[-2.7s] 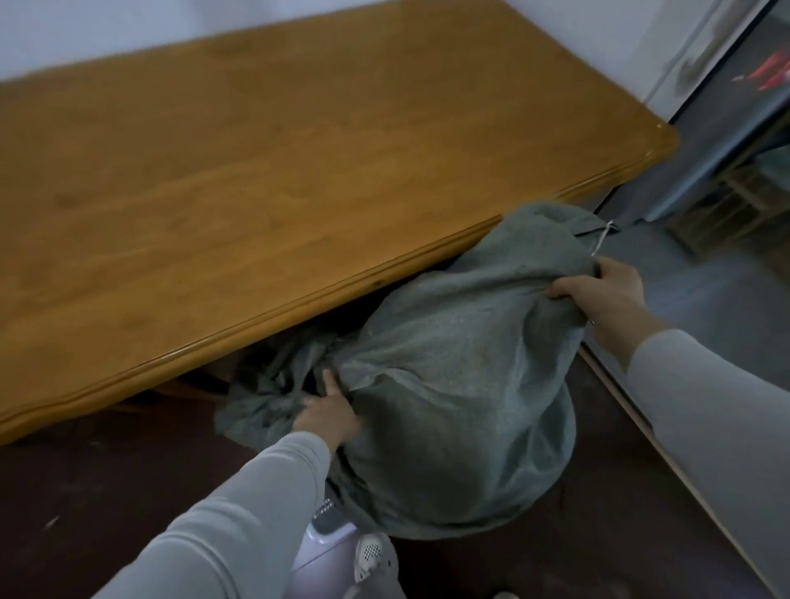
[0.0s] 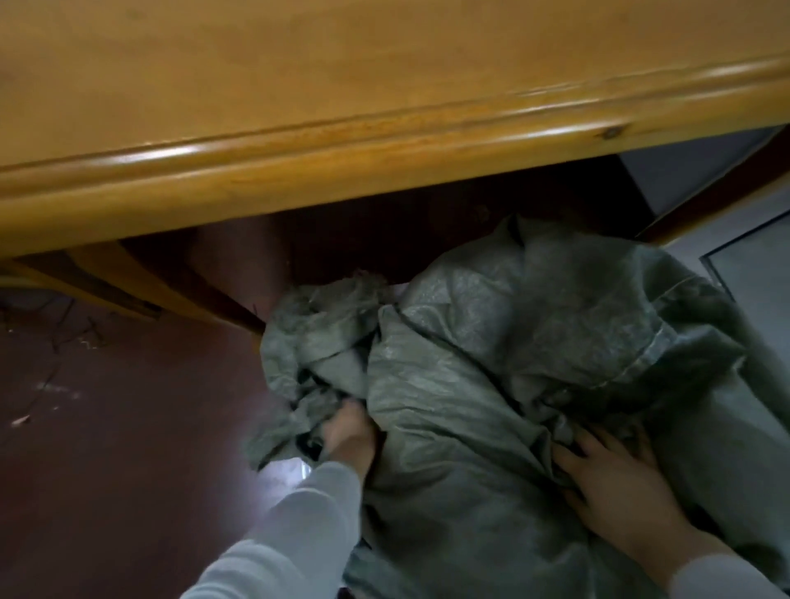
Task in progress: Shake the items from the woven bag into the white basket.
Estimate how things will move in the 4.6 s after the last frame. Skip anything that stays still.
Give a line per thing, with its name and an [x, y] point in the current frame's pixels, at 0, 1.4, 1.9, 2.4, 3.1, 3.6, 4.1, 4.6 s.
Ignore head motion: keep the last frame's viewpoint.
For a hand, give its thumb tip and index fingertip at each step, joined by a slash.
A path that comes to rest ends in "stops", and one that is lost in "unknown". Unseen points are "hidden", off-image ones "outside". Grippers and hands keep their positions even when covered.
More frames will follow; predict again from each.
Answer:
green woven bag: [518, 414] [497, 418] [562, 452] outside outside outside hidden hidden
left hand: [382, 396]/[369, 403] [351, 425]/[340, 416] [555, 461]/[491, 374] outside/[703, 282] [720, 286]/[745, 188] unknown
right hand: [584, 565]/[559, 478] [511, 479]/[494, 438] [701, 425]/[675, 383] outside outside outside unknown

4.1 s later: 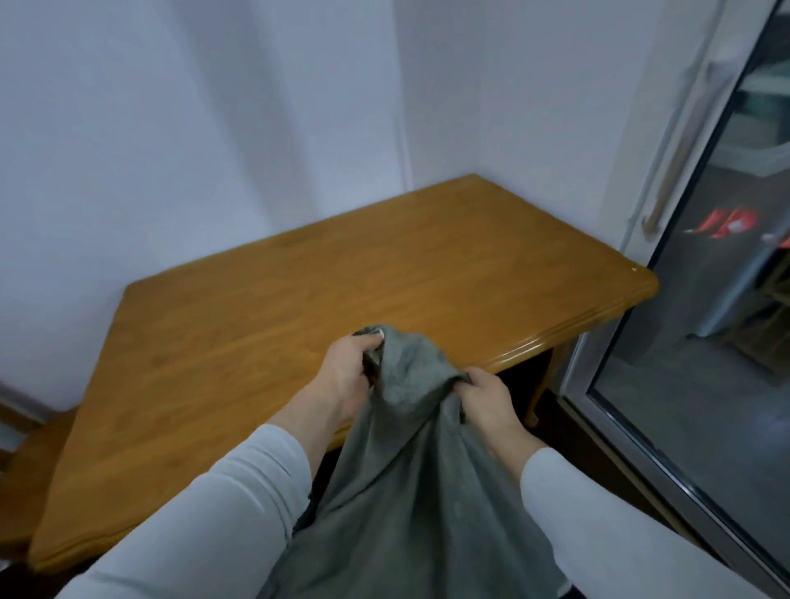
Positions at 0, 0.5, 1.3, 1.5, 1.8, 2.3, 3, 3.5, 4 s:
green woven bag: [413, 494] [430, 469] [428, 520] [430, 552] [415, 554] [407, 544] [455, 518] [381, 520] [469, 534]
left hand: [384, 336]/[396, 337] [421, 339]/[409, 343] [450, 432]/[421, 352] [394, 437]/[389, 444] [354, 452]/[364, 462] [319, 446]/[331, 449] [376, 393]/[375, 396] [271, 384]/[274, 398] [466, 379]/[453, 381]
right hand: [455, 383]/[444, 386] [451, 423]/[452, 372] [442, 375]/[424, 370] [461, 411]/[439, 393] [486, 491]/[462, 428] [482, 438]/[466, 430] [516, 372]/[499, 348] [472, 380]/[461, 366] [464, 456]/[497, 353]

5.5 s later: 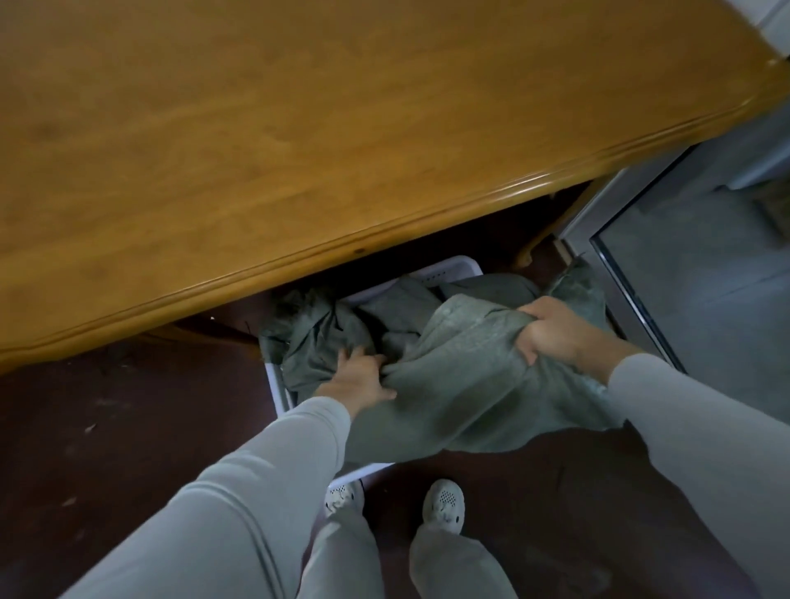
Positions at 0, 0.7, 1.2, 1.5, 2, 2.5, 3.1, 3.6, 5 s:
green woven bag: [451, 371] [507, 349] [510, 399] [488, 396] [472, 416] [458, 404] [454, 381] [450, 387] [440, 383]
left hand: [399, 396]/[387, 358] [405, 349]/[380, 319] [381, 389]/[352, 385] [368, 390]/[338, 379] [462, 387]/[347, 225] [475, 336]/[436, 325] [483, 375]/[446, 334] [449, 363]/[425, 381] [335, 346]/[296, 346]
right hand: [529, 359]/[528, 345] [624, 221]/[617, 200] [610, 229]/[614, 250] [601, 196]/[576, 219] [505, 306]/[481, 245] [530, 374]/[471, 284] [520, 352]/[472, 326] [462, 394]/[428, 313] [498, 232]/[484, 223]

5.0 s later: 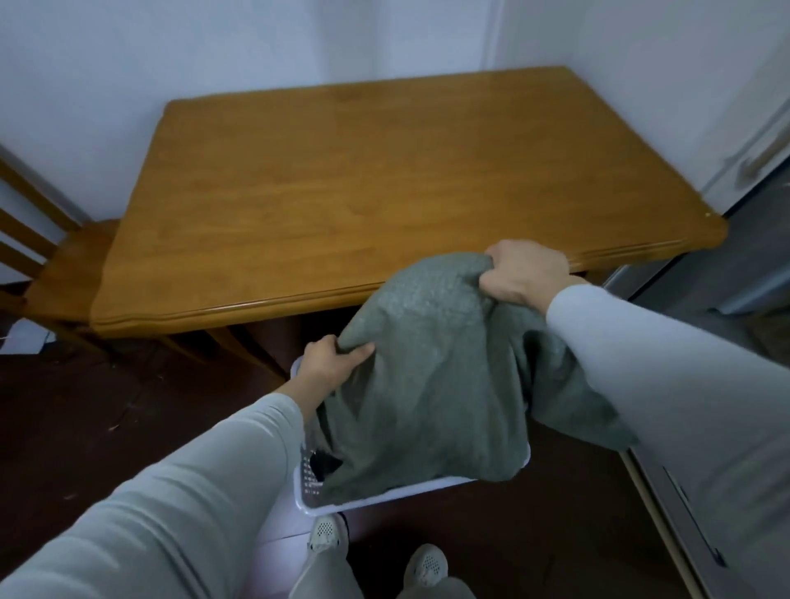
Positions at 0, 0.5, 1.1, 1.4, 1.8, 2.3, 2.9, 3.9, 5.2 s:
green woven bag: [444, 377] [430, 350] [427, 424] [422, 415] [434, 373] [424, 364] [429, 327] [421, 356] [399, 410]
left hand: [377, 342]/[345, 345] [339, 304]/[327, 319] [434, 368]/[410, 340] [404, 345]/[383, 350] [375, 332]/[348, 305] [383, 292]/[358, 285] [348, 206]/[340, 213] [388, 243]/[385, 257] [358, 371]/[357, 352]
right hand: [491, 277]/[484, 274] [470, 241]/[473, 217] [417, 352]/[426, 349] [481, 386]/[497, 345] [481, 267]/[481, 257] [517, 252]/[495, 219] [540, 178]/[526, 169] [424, 361]/[448, 234] [431, 385]/[417, 364]

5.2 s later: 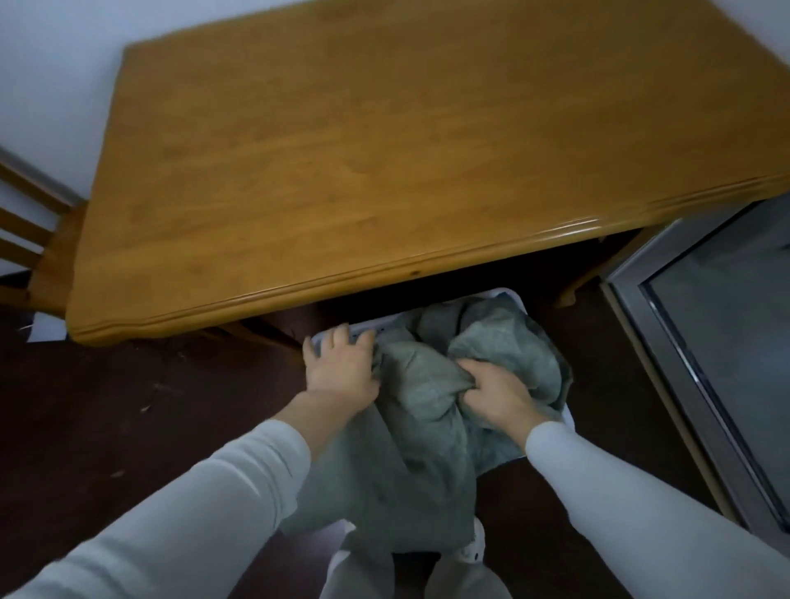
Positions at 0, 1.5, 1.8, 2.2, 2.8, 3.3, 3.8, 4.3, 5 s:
green woven bag: [426, 420] [416, 386] [422, 383] [432, 394] [438, 404] [440, 374] [432, 382] [432, 400] [435, 422]
left hand: [374, 376]/[371, 350] [353, 376]/[356, 344] [342, 360]/[348, 332] [321, 343]/[331, 315] [452, 452]/[397, 325] [413, 371]/[421, 332] [420, 381]/[430, 355] [419, 407]/[425, 382] [437, 384]/[437, 353]
right hand: [463, 387]/[444, 360] [579, 285]/[565, 291] [600, 256]/[592, 263] [628, 210]/[572, 237] [459, 388]/[442, 382] [502, 347]/[535, 313] [470, 350]/[477, 333] [465, 387]/[487, 367] [442, 398]/[480, 324]

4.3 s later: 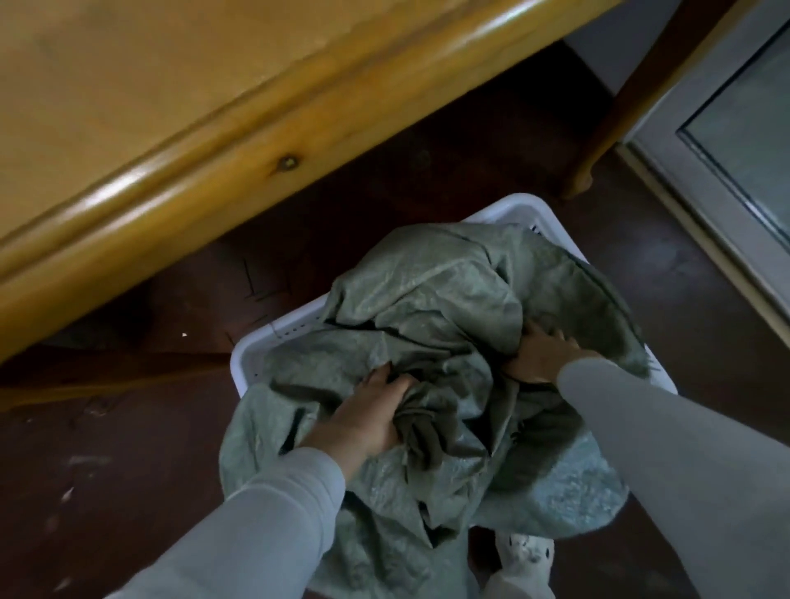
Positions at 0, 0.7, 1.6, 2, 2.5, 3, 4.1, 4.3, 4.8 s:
green woven bag: [438, 401] outside hidden hidden hidden hidden hidden hidden hidden
left hand: [420, 429]/[420, 378] outside/[431, 442] unknown
right hand: [484, 365]/[506, 318] outside/[581, 281] unknown

